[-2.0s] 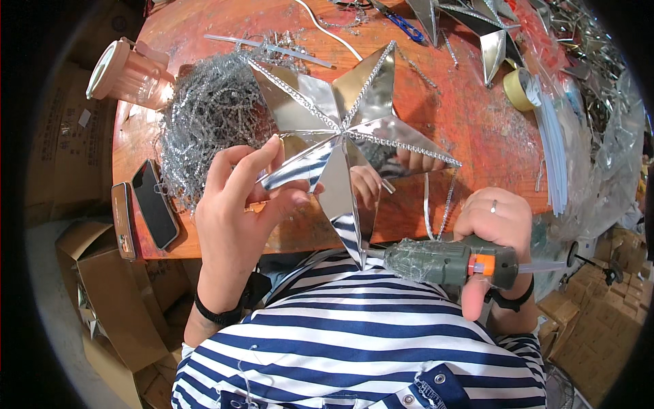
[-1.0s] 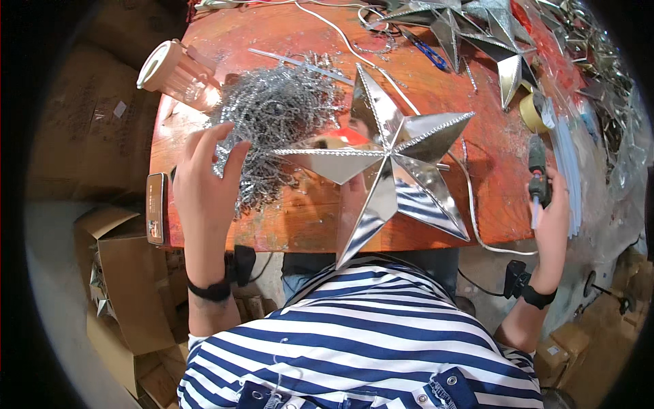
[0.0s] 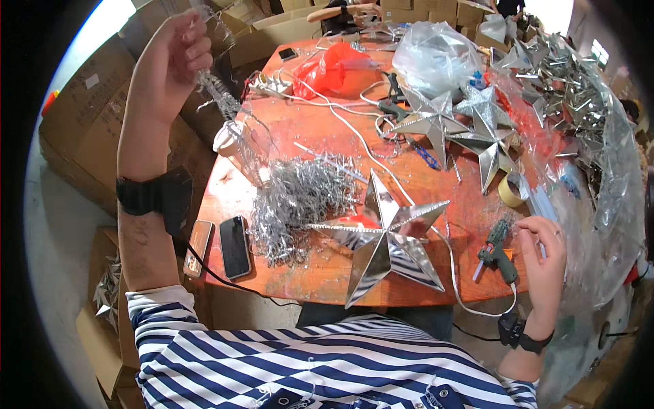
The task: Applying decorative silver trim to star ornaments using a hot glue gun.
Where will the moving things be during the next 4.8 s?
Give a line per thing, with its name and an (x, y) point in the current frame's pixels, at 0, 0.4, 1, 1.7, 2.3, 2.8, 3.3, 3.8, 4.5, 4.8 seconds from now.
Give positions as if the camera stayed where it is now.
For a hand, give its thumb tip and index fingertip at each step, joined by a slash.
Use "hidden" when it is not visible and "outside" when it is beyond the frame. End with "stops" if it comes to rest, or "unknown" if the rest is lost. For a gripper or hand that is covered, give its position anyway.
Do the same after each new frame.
silver beaded trim strand: (215, 87) (226, 92) (248, 102) (314, 181) (326, 152) (362, 175) (411, 223) (429, 247) (464, 235) (445, 245)
left hand: (184, 16)/(195, 19) (277, 142)/(274, 140) (249, 71)/(259, 75) (295, 187)/(301, 177) (278, 174)/(280, 178) (353, 186)/(364, 165) (360, 217)/(369, 210) (387, 231)/(391, 217) (370, 213)/(379, 198) (403, 237)/(412, 224)
right hand: (527, 234)/(526, 229) (493, 218)/(494, 213) (414, 150)/(411, 126) (328, 180)/(333, 184) (365, 155)/(367, 157) (379, 178)/(375, 179) (449, 233)/(442, 228) (463, 254)/(453, 251) (484, 249)/(477, 242) (474, 252)/(466, 243)

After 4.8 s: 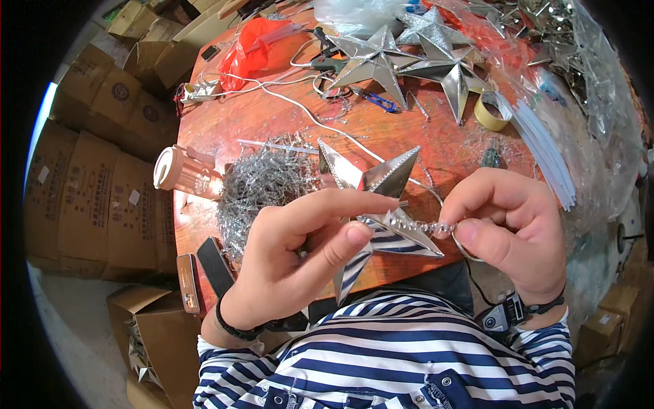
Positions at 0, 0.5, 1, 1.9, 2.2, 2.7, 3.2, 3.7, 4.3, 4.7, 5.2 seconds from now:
silver beaded trim strand: (421, 226) (417, 176) (410, 175) (387, 191) (380, 233) (389, 214) (418, 214) (423, 228) (422, 221) (402, 205) (424, 217)
left hand: (360, 230)/(371, 204) (344, 164)/(342, 170) (340, 155)/(342, 162) (375, 176)/(372, 186) (401, 179)/(406, 212) (381, 204)/(406, 186) (385, 208)/(393, 210) (402, 195)/(408, 205) (352, 225)/(378, 214) (346, 229)/(347, 209) (362, 242)/(358, 233)
right hand: (464, 229)/(449, 217) (472, 180)/(443, 183) (475, 180)/(447, 192) (529, 182)/(534, 160) (396, 202)/(361, 200) (393, 200)/(366, 191) (449, 205)/(433, 212) (441, 237)/(434, 232) (459, 218)/(450, 215) (482, 197)/(471, 193) (484, 202)/(474, 198)

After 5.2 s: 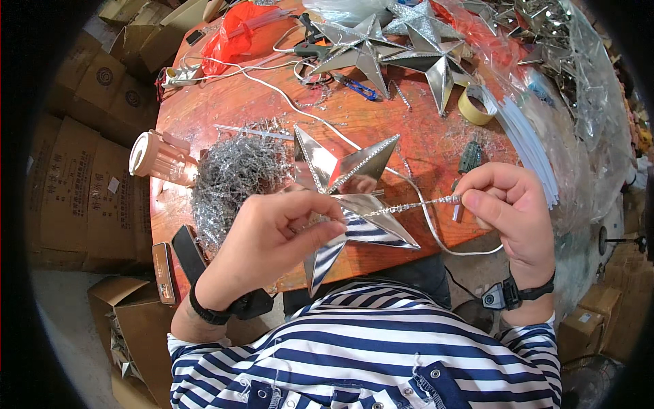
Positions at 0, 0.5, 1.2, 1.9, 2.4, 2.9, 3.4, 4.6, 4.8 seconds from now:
silver beaded trim strand: (401, 208) (470, 169) (465, 183) (444, 199) (418, 209) (399, 218) (395, 205) (426, 223) (403, 222)
left hand: (335, 231)/(331, 221) (278, 214)/(272, 213) (430, 203)/(426, 219) (367, 197)/(360, 191) (420, 217)/(410, 194) (406, 247)/(409, 192) (211, 171)/(292, 210) (400, 231)/(404, 227) (366, 224)/(368, 223)
right hand: (465, 195)/(454, 191) (519, 175)/(508, 171) (511, 166)/(496, 176) (529, 194)/(518, 204) (438, 245)/(402, 156) (449, 225)/(438, 206) (466, 209)/(454, 204) (469, 225)/(464, 221) (447, 227)/(445, 224)

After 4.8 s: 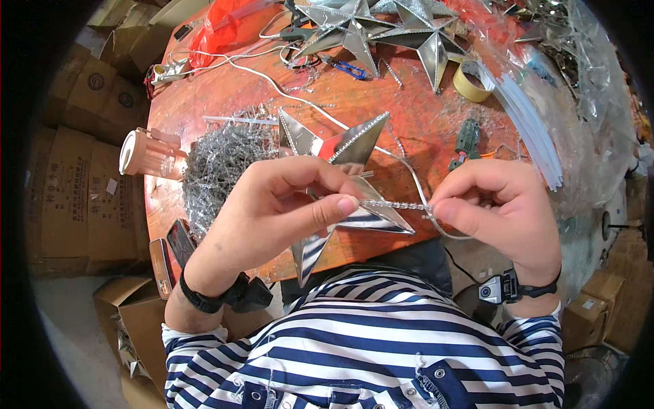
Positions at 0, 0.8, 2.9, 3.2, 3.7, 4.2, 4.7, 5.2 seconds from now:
silver star ornament: (322, 179) (322, 179) (310, 182) (308, 181) (317, 181) (325, 184) stops
dark green hot glue gun: (467, 143) (467, 143) (467, 143) (467, 143) (467, 143) (475, 129) (360, 196) (368, 212)
silver beaded trim strand: (393, 204) (370, 201) (360, 208) (360, 204) (366, 205) (374, 180) (363, 178) (363, 178)
left hand: (350, 208)/(353, 207) (306, 179)/(301, 175) (302, 178)/(301, 173) (239, 145)/(254, 136) (217, 231)/(223, 233) (316, 262)/(326, 257) (255, 269)/(251, 265) (226, 259)/(222, 250)
right hand: (441, 209)/(439, 205) (430, 225)/(432, 230) (415, 237)/(416, 244) (418, 234)/(416, 238) (485, 184)/(494, 150) (487, 158)/(494, 130) (410, 273)/(420, 186) (411, 268)/(435, 198)

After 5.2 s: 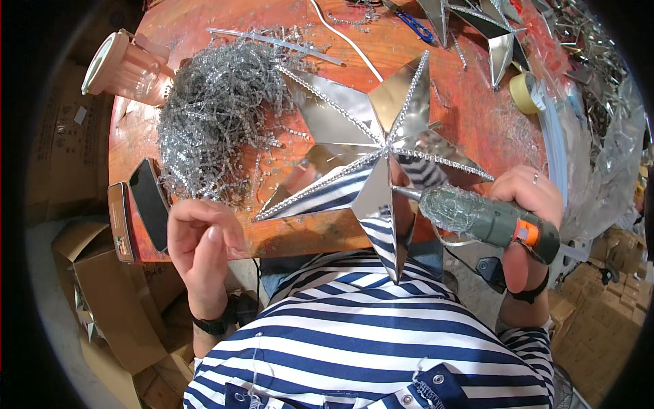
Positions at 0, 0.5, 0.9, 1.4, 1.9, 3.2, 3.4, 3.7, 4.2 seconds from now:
silver star ornament: (386, 150) (386, 150) (386, 150) (382, 136) (394, 145) stops
dark green hot glue gun: (480, 218) (476, 250) (473, 274) (507, 265) (525, 145) (542, 156) stops
silver beaded trim strand: (439, 161) (439, 161) (439, 161) (442, 144) (449, 128) stops
silver beaded trim strand: hidden hidden hidden hidden hidden (576, 235) (477, 212) (453, 196) (433, 200)
left hand: (214, 227)/(210, 214) (236, 227)/(201, 199) (209, 221)/(208, 210) (261, 231)/(255, 204) (254, 150)/(250, 134) (559, 215)/(583, 144) (417, 188)/(422, 178) (388, 147)/(380, 137) (387, 137)/(371, 131)
right hand: (487, 283)/(500, 206) (487, 322)/(489, 229) (474, 292)/(492, 249) (534, 317)/(516, 237) (526, 168)/(539, 143) unknown

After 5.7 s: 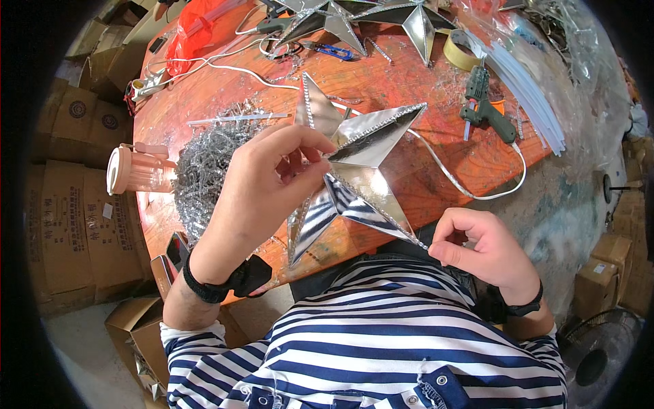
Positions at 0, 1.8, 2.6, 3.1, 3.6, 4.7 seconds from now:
silver beaded trim strand: (378, 210) (371, 205) (372, 206) (372, 206) (365, 203) (381, 197)
left hand: (317, 167)/(322, 152) (317, 158)/(327, 143) (319, 163)/(325, 144) (322, 168)/(325, 147) (324, 166)/(324, 148) (323, 253)/(325, 167)
right hand: (430, 252)/(439, 251) (422, 251)/(423, 249) (424, 250)/(424, 249) (423, 249)/(425, 249) (394, 251)/(408, 221) (419, 237)/(425, 220)

